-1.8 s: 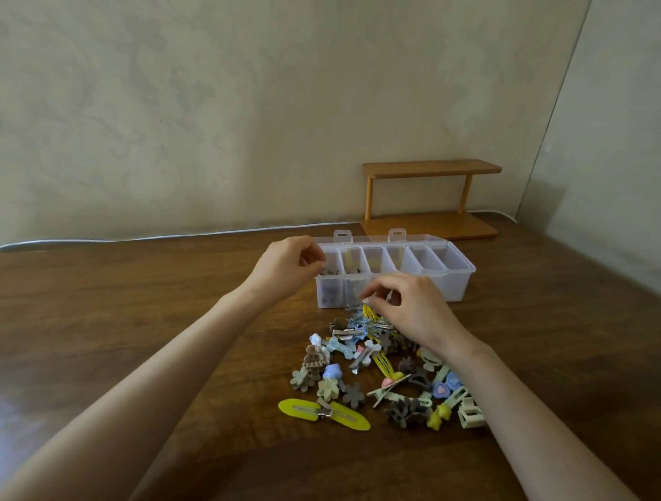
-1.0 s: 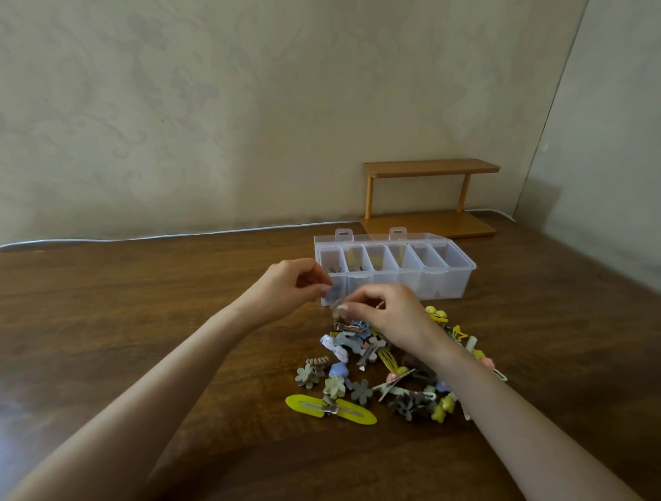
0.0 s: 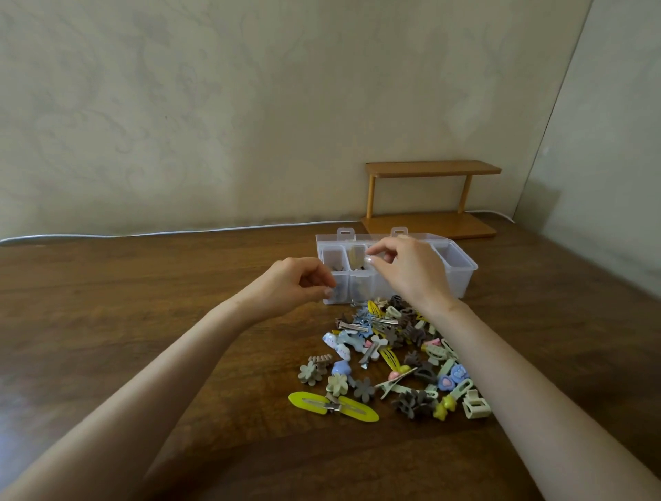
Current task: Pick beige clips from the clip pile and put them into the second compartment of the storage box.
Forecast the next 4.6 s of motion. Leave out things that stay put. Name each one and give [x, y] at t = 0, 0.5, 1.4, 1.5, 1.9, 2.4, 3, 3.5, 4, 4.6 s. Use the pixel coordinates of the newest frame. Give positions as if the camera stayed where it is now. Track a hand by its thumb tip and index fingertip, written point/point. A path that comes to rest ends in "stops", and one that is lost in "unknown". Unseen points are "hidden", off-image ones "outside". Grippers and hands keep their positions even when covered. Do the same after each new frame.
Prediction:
gray-beige flower clip: [310, 373] [308, 372] [374, 264] [365, 253] [357, 263] [357, 263] [357, 263] [357, 263] hidden hidden
cream flower clip: [337, 385] [337, 385] [337, 385] [337, 385] [337, 385] [339, 384] [338, 380] [341, 381] [353, 266] [361, 263]
dark gray flower clip: [364, 389] [364, 389] [364, 389] [364, 389] [364, 389] [364, 389] [363, 384] [368, 355] [376, 325] [378, 320]
left hand: [331, 290]/[337, 284] [322, 321]/[326, 316] [330, 290]/[331, 291] [330, 289]/[331, 291] [343, 301]/[345, 301] [344, 387]/[338, 364] [341, 367]/[337, 355] [349, 372]/[345, 365] [349, 259]/[344, 260] [329, 239]/[329, 238]
right hand: [370, 255]/[367, 251] [311, 370]/[306, 356] [377, 257]/[378, 259] [371, 245]/[371, 247] [374, 252]/[370, 254] [358, 315]/[353, 317] [359, 393]/[368, 374] [368, 347]/[373, 344] [371, 319]/[378, 318] [373, 310]/[377, 312]

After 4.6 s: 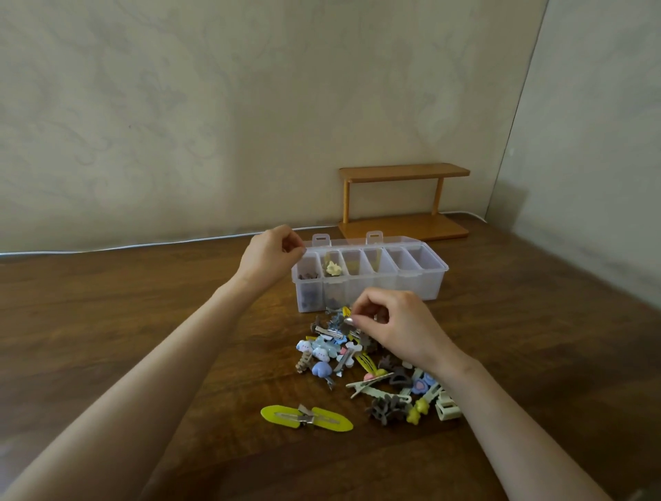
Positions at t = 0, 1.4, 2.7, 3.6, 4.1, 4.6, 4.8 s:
dark gray claw clip: hidden hidden hidden hidden [370, 311] [377, 284] [377, 282]
left hand: [302, 247]/[302, 246] [322, 264]/[325, 263] [353, 327]/[356, 327] [340, 313]/[368, 307] [343, 307]/[355, 302] [349, 307]/[364, 295] [349, 308]/[363, 297]
right hand: [346, 317]/[350, 319] [381, 287]/[373, 285] [358, 322]/[361, 313] [377, 262]/[374, 260] [361, 305]/[376, 300] [381, 292]/[374, 286] [385, 286]/[373, 282]

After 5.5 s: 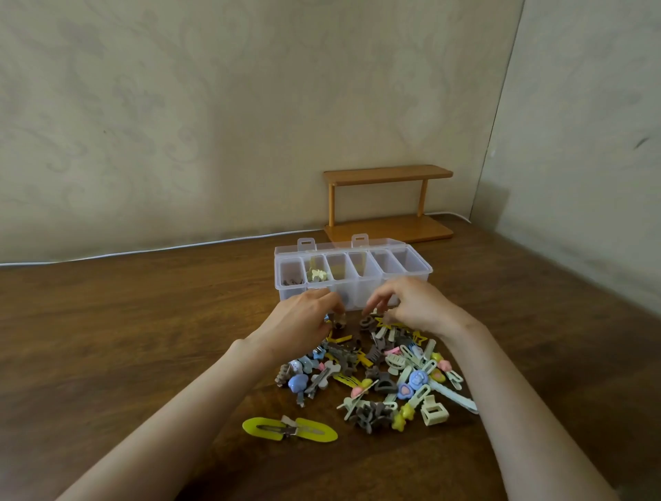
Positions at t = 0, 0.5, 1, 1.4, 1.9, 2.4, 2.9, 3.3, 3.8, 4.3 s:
dark gray claw clip: [367, 323] [368, 320] [363, 289] hidden hidden hidden hidden hidden hidden hidden
tan claw clip: [339, 323] [339, 323] [339, 323] [342, 324] [325, 281] hidden hidden hidden [311, 272] hidden
left hand: [329, 314]/[345, 305] [333, 313]/[344, 305] [333, 314]/[344, 306] [344, 322]/[345, 306] [326, 284]/[323, 277] [278, 256]/[282, 247] [292, 275]/[295, 270] [300, 275]/[298, 270] [311, 259]/[310, 254] [290, 260]/[311, 260]
right hand: [386, 316]/[362, 313] [363, 315]/[364, 313] [371, 285]/[367, 285] [365, 260]/[358, 248] [382, 260]/[374, 253] [374, 265]/[364, 262] stops

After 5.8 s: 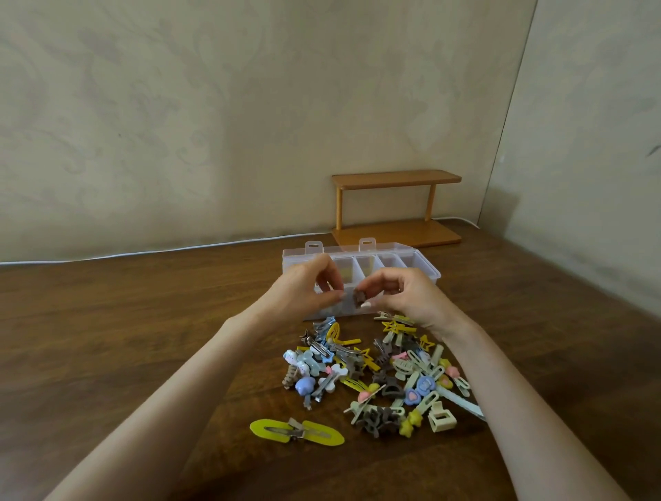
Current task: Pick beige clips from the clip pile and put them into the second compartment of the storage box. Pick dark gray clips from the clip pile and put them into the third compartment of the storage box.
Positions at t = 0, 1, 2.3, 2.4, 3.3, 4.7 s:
left hand: [343, 293]/[341, 283] [338, 267]/[339, 252] [355, 313]/[363, 303] [357, 320]/[361, 311] [330, 276]/[330, 267] [334, 272]/[332, 257]
right hand: [363, 307]/[356, 293] [381, 328]/[372, 321] [374, 330]/[368, 324] [373, 329]/[369, 318] [352, 255]/[350, 245] [378, 309]/[377, 307]

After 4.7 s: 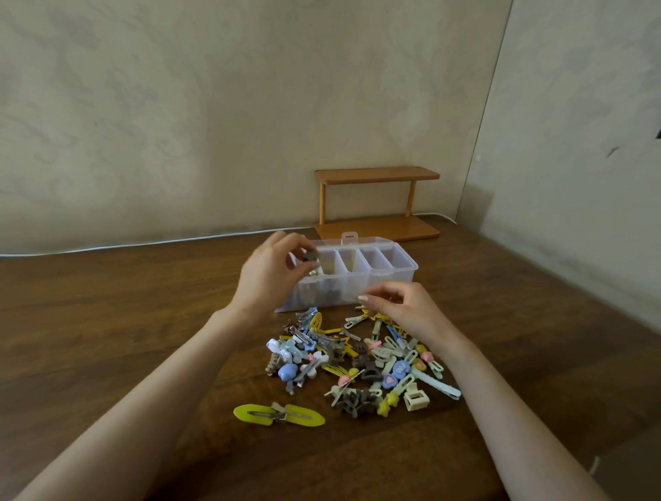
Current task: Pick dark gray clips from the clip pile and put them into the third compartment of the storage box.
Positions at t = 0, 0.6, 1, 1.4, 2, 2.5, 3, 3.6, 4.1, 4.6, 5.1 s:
dark brown-gray claw clip: hidden hidden hidden [357, 341] [366, 318] [353, 296] hidden hidden hidden hidden hidden
gray flower clip: hidden hidden hidden hidden hidden hidden hidden [335, 351] [348, 315] [349, 299] [294, 267]
left hand: [316, 263]/[315, 249] [301, 265]/[297, 249] [292, 257]/[302, 256] [295, 263]/[307, 263] [335, 286]/[340, 278] [355, 301]/[352, 289] [325, 251]/[323, 237] [311, 269]/[315, 259] [331, 295]/[338, 286] [353, 309]/[350, 289] [294, 276]/[297, 263]
right hand: [358, 299]/[357, 297] [363, 303]/[360, 304] [364, 302]/[360, 304] [356, 338]/[350, 332] [361, 313]/[359, 311] [363, 293]/[359, 295] [367, 294]/[363, 301] [333, 360]/[323, 335] [348, 309]/[343, 308] [354, 298]/[352, 300] [363, 288]/[356, 297]

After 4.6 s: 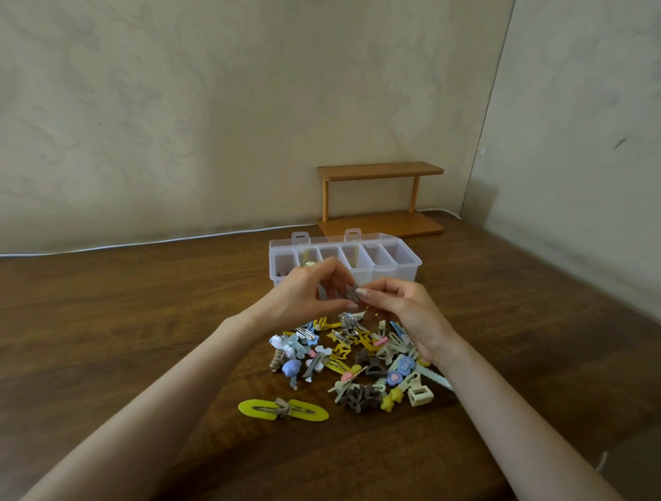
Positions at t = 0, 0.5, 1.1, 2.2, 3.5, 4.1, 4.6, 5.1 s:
gray flower clip: [352, 294] [297, 264] [308, 244] [312, 263] hidden [312, 259] hidden hidden
dark gray rounded claw clip: [362, 357] [362, 357] [362, 357] [362, 357] [369, 310] [361, 301] hidden hidden
left hand: [356, 304]/[353, 285] [297, 272]/[300, 259] [309, 246]/[308, 238] [295, 256]/[317, 268] [325, 270]/[336, 264] [359, 303]/[358, 295] [335, 247]/[329, 240] [325, 282]/[329, 275]
right hand: [357, 293]/[356, 296] [366, 284]/[359, 293] [365, 285]/[357, 294] [365, 287]/[357, 296] [370, 307]/[369, 302] [365, 301]/[364, 292] [367, 300]/[366, 300] [370, 366]/[361, 351]

